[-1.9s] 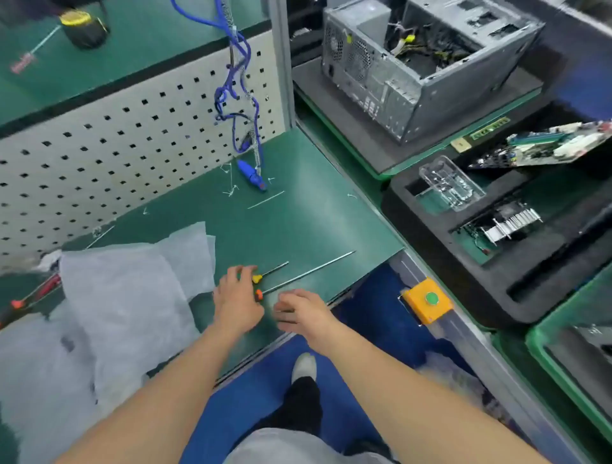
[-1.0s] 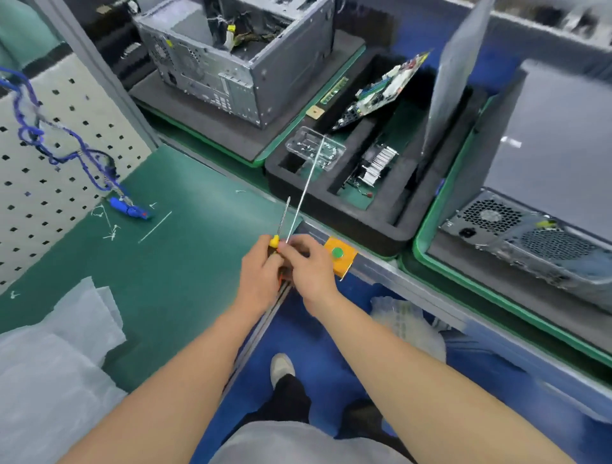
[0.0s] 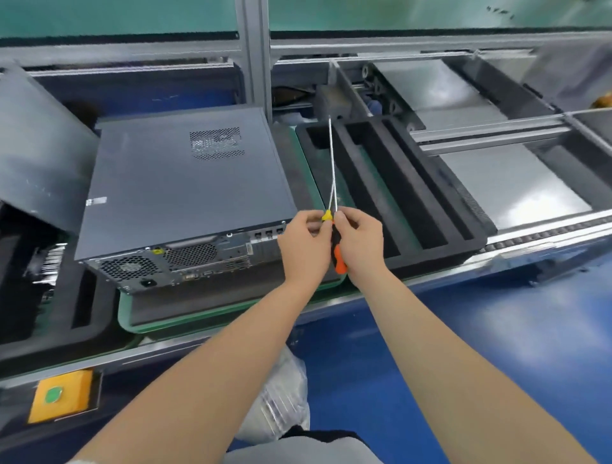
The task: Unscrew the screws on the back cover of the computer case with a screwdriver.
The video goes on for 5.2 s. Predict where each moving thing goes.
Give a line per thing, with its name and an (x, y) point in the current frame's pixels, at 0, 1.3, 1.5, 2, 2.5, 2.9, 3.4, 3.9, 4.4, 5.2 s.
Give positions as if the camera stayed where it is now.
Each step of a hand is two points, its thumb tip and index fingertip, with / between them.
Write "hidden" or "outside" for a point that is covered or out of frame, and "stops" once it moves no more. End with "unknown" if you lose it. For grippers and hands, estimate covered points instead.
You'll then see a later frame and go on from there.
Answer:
yellow and black screwdriver: (327, 216) (318, 243) (324, 242) (311, 261) (298, 266) (298, 265) (293, 246) (295, 248) (298, 263) (298, 264)
long orange-handled screwdriver: (336, 203) (314, 223) (316, 228) (307, 233) stops
left hand: (328, 218)/(326, 215) (324, 255)/(312, 248) (332, 255)/(326, 241) (297, 245)/(307, 236) (288, 237)/(297, 229) (290, 238)/(299, 229) (291, 237)/(299, 229) (295, 232)/(300, 231) stops
right hand: (340, 216)/(332, 212) (323, 227)/(324, 229) (336, 223)/(332, 237) (305, 238)/(299, 266) (296, 254)/(290, 273) (295, 253)/(292, 271) (301, 252)/(293, 266) (295, 249)/(296, 245) (299, 255)/(286, 270) (300, 248)/(283, 271)

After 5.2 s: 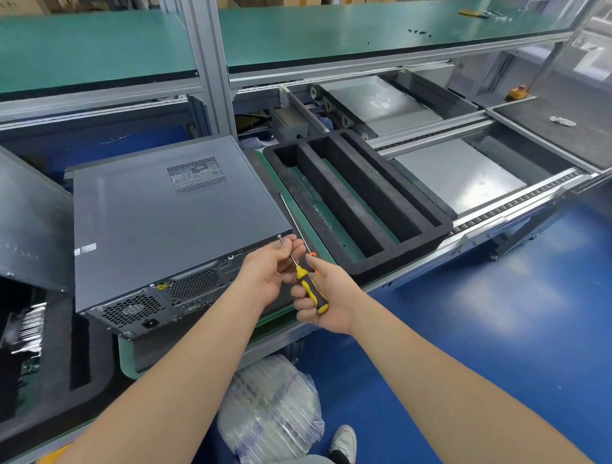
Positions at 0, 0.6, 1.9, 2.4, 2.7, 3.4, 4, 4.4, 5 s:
yellow and black screwdriver: (301, 273) (300, 269) (303, 264) (306, 270) (303, 272) (304, 271) (302, 271) (306, 271) (281, 300)
left hand: (291, 243)/(296, 240) (287, 245)/(296, 240) (295, 245)/(296, 240) (292, 248)/(295, 240) (289, 248)/(295, 241) (292, 248)/(294, 242) (287, 249)/(293, 242) (284, 238)/(292, 240) (242, 266)/(253, 263)
right hand: (301, 257)/(289, 282) (294, 274)/(294, 255) (303, 274)/(299, 249) (309, 263)/(294, 284) (301, 265)/(297, 287) (290, 269)/(303, 268) (288, 273)/(302, 284) (292, 275)/(310, 272) (266, 299)/(282, 315)

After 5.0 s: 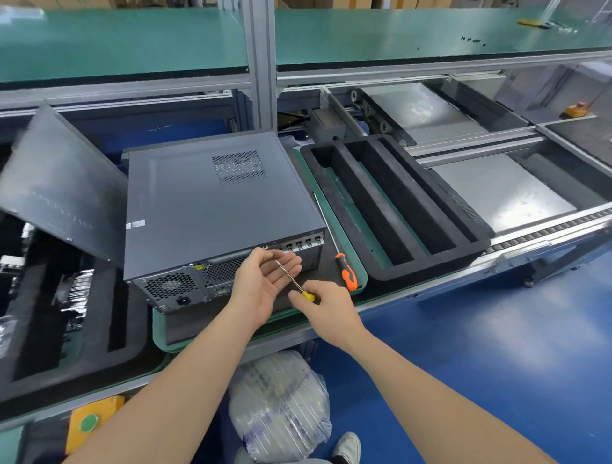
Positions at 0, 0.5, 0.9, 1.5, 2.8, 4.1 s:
yellow and black screwdriver: (307, 296) (221, 315) (201, 311) (201, 313) (198, 292) (201, 306)
left hand: (273, 258)/(284, 256) (199, 282)/(213, 276) (189, 278)/(199, 269) (191, 281)/(201, 269) (195, 274)/(205, 273) (198, 273)/(207, 275)
right hand: (293, 292)/(307, 310) (217, 305)/(213, 330) (197, 302)/(193, 320) (198, 303)/(193, 321) (200, 297)/(197, 301) (181, 305)/(204, 317)

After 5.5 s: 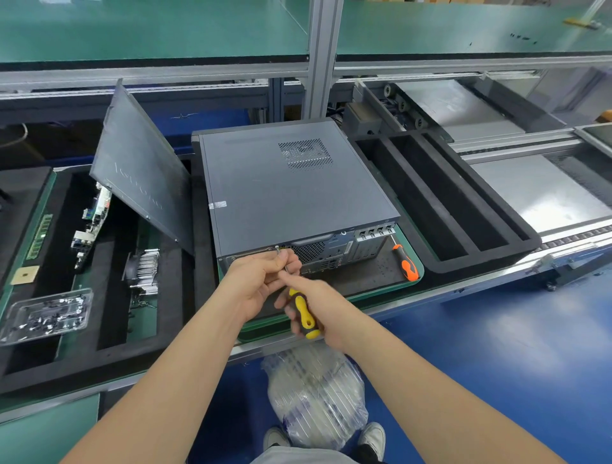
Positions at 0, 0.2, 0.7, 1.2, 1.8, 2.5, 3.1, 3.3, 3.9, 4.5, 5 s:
yellow and black screwdriver: (295, 294) (296, 288) (292, 288) (295, 297) (289, 293) (295, 291) (291, 291) (294, 290) (293, 292) (293, 290) (307, 308)
small silver screw: (277, 248) (277, 248) (278, 247) (277, 248) (278, 247) (277, 248) (277, 247) (277, 248) (277, 247) (279, 248) (283, 268)
left hand: (288, 257)/(293, 257) (287, 257)/(293, 255) (282, 257)/(292, 254) (288, 253)/(294, 254) (284, 255)/(292, 254) (290, 258)/(294, 255) (286, 261)/(294, 254) (285, 260)/(294, 253) (287, 256)/(294, 252) (278, 252)/(288, 252) (276, 272)/(288, 264)
right hand: (280, 271)/(278, 306) (293, 278)/(275, 294) (273, 293)/(293, 301) (280, 272)/(281, 295) (273, 286)/(273, 302) (286, 275)/(284, 296) (272, 299)/(287, 302) (285, 296)/(292, 283) (291, 285)/(273, 302) (272, 291)/(284, 296) (291, 313)/(305, 316)

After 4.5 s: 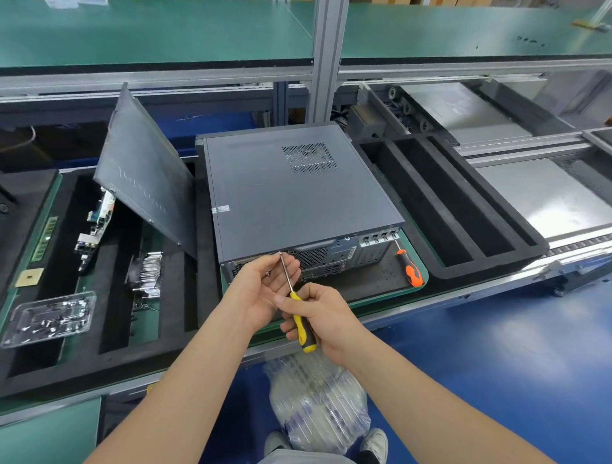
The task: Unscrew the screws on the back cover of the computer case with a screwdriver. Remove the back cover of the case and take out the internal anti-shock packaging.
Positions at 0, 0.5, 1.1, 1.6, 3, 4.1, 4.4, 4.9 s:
yellow and black screwdriver: (295, 298) (309, 316) (360, 312) (452, 263) (410, 249) (409, 245) stops
small silver screw: (281, 255) (285, 274) (339, 275) hidden hidden hidden hidden hidden
left hand: (281, 258)/(290, 258) (278, 278)/(291, 269) (334, 274)/(346, 270) (421, 259)/(431, 244) (409, 220)/(397, 214) (388, 192)/(397, 194) (322, 202)/(323, 188) (317, 213)/(320, 191)
right hand: (274, 298)/(286, 303) (293, 320)/(307, 323) (347, 315)/(358, 320) (441, 262)/(447, 269) (406, 238)/(409, 238) (395, 234)/(395, 248) (329, 248)/(323, 257) (311, 232)/(311, 250)

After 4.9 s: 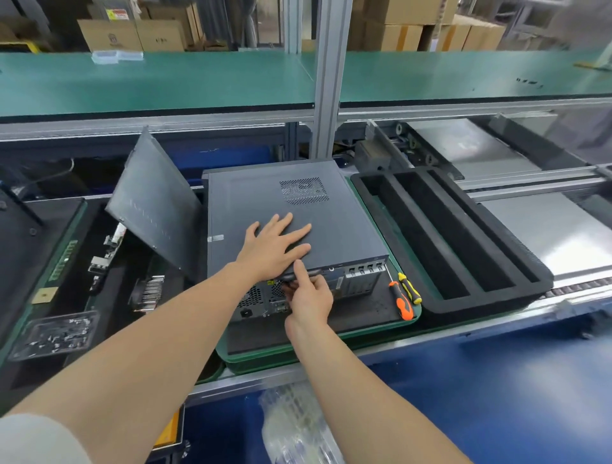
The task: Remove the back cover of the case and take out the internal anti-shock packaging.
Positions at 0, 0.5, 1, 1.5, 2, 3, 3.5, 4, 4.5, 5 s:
dark gray vented case cover: (290, 215) (289, 213) (324, 175) (477, 130) (509, 121) (471, 162) (464, 172) stops
white anti-shock packaging: hidden hidden (265, 254) (265, 254) (265, 254) (265, 254) (265, 254) (265, 254) (301, 250) (299, 235)
left hand: (304, 244)/(309, 224) (306, 236)/(310, 222) (342, 181)/(339, 176) (479, 128)/(471, 133) (563, 64)/(521, 104) (485, 128)/(476, 137) (476, 148)/(474, 146) (422, 145)/(430, 144) (285, 198)/(289, 197) (287, 239)/(284, 219)
right hand: (296, 263)/(295, 280) (295, 256)/(297, 258) (330, 198)/(333, 188) (479, 137)/(493, 132) (544, 70)/(567, 72) (479, 114)/(491, 121) (463, 136)/(473, 134) (419, 128)/(421, 121) (308, 205)/(313, 202) (318, 219)/(311, 213)

